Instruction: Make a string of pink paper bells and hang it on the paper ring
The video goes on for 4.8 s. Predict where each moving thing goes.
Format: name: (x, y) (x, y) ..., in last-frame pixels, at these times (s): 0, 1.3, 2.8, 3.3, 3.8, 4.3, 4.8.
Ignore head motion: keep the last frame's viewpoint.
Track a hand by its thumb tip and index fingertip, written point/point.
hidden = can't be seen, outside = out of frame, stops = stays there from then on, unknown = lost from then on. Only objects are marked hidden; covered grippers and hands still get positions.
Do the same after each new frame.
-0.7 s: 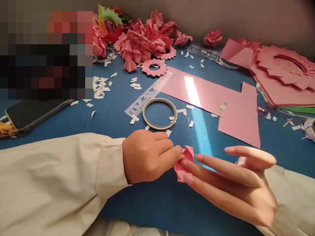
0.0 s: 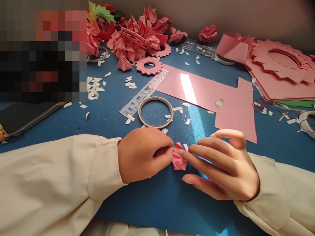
folded pink paper bell: (179, 157) (180, 156) (182, 156) (182, 157) (182, 156) (185, 156) (190, 161)
left hand: (171, 149)/(168, 155) (173, 146)/(170, 157) (173, 147)/(167, 155) (172, 145)/(167, 154) (174, 146)/(169, 153) (173, 145)/(169, 153) (174, 151)/(181, 160)
right hand: (187, 172)/(183, 154) (181, 170)/(180, 150) (200, 158)/(188, 159) (192, 164)/(184, 167) (196, 158)/(183, 155) (198, 160)/(181, 152) (189, 151)/(190, 160)

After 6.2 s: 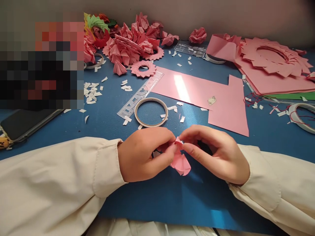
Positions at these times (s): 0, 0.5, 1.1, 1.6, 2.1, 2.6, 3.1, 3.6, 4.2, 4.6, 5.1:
folded pink paper bell: (179, 159) (175, 161) (178, 163) (177, 162) (180, 166) (184, 167) (176, 163) (169, 161) (183, 165) stops
thin roll of double-sided tape: (151, 113) (151, 113) (151, 113) (151, 113) (151, 113) (151, 113) (151, 113) (151, 113) (158, 122) (167, 119) (176, 141)
left hand: (175, 145)/(172, 156) (172, 149)/(167, 161) (177, 153)/(170, 165) (178, 153)/(172, 165) (173, 157)/(173, 164) (175, 166)/(182, 164) (168, 152)/(162, 156) (158, 147)/(164, 147) (170, 134)/(162, 139) (173, 134)/(173, 142) (184, 153)/(180, 168)
right hand: (185, 145)/(181, 144) (181, 175)/(170, 171) (180, 186)/(172, 175) (192, 183)/(177, 181) (191, 178)/(186, 178) (186, 169)/(183, 167) (187, 168)/(183, 167) (182, 168)/(177, 172) (196, 141)/(184, 131) (190, 136)/(180, 132) (203, 163)/(197, 170)

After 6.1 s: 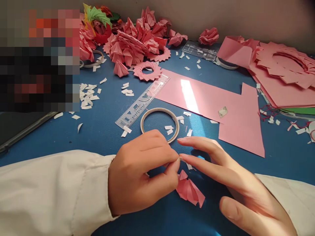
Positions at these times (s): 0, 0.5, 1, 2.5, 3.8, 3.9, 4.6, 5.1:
folded pink paper bell: (190, 189) (190, 189) (190, 189) (190, 189) (189, 191) (190, 190) (196, 188) (198, 185)
small piece of double-sided tape: (179, 156) (186, 155) (183, 161) (181, 167) (179, 159) (178, 161) hidden hidden
left hand: (174, 158)/(179, 175) (178, 157)/(184, 172) (183, 167)/(191, 181) (176, 171)/(183, 204) (165, 147)/(156, 159) (160, 147)/(165, 148) (180, 185)/(176, 201) (188, 180)/(182, 196)
right hand: (216, 201)/(183, 158) (206, 184)/(187, 151) (213, 207)/(187, 158) (218, 214)/(183, 167) (194, 177)/(179, 157) (195, 173)/(178, 160) (202, 176)/(210, 154) (202, 177)/(201, 167)

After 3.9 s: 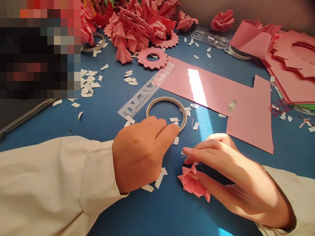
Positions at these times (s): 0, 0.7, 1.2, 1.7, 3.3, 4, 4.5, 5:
folded pink paper bell: (193, 182) (202, 182) (204, 179) (200, 182) (202, 161) (197, 186) (200, 188) (193, 175)
small piece of double-sided tape: (184, 153) hidden hidden hidden hidden (210, 166) (205, 161) hidden
left hand: (165, 138)/(170, 140) (186, 177)/(180, 193) (195, 173)/(187, 188) (196, 166)/(189, 178) (193, 169)/(198, 166) (196, 165)/(205, 168) (196, 159)/(207, 170) (189, 150)/(195, 153)
right hand: (201, 166)/(184, 152) (208, 169)/(229, 145) (209, 170)/(217, 158) (217, 183)/(218, 164) (225, 180)/(209, 164) unknown

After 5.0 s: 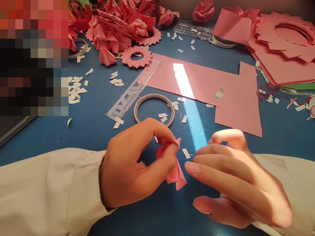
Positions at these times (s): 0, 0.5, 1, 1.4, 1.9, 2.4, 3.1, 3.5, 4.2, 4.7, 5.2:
folded pink paper bell: (173, 167) (176, 168) (189, 185) (189, 193) (185, 192) (182, 179) (181, 158) (178, 158) (177, 171) (169, 161) (167, 163)
left hand: (171, 144)/(175, 146) (174, 153)/(182, 160) (181, 168)/(189, 178) (191, 183)/(190, 187) (188, 184)/(191, 193) (179, 170)/(194, 160) (173, 153)/(173, 160) (174, 154)/(168, 160) (168, 169)/(159, 177) (163, 154)/(150, 159) (157, 128)/(155, 132)
right hand: (199, 195)/(179, 171) (185, 182)/(179, 179) (202, 200)/(201, 185) (198, 215)/(196, 190) (192, 209)/(193, 183) (186, 192)/(201, 168) (182, 160)/(177, 157) (181, 155)/(175, 157) (184, 162)/(187, 174) (182, 147)/(175, 151) (167, 130)/(165, 127)

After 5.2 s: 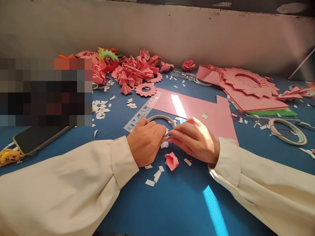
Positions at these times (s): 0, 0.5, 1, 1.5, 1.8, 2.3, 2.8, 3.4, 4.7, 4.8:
thin roll of double-sided tape: (161, 127) (162, 129) (152, 112) (155, 129) stops
left hand: (164, 136)/(162, 140) (167, 141)/(164, 148) (160, 126)/(160, 136) (167, 138)/(169, 146) (165, 138)/(169, 148) (157, 142)/(165, 152) (162, 142)/(166, 152) (161, 144)/(166, 152) (169, 147)/(171, 155) (169, 147)/(171, 153)
right hand: (171, 137)/(170, 135) (182, 143)/(171, 147) (189, 155)/(181, 157) (187, 153)/(169, 135) (188, 157)/(168, 139) (189, 160)/(170, 139) (187, 162)/(168, 140) (187, 162)/(167, 142) (182, 150)/(172, 151) (182, 149)/(172, 149)

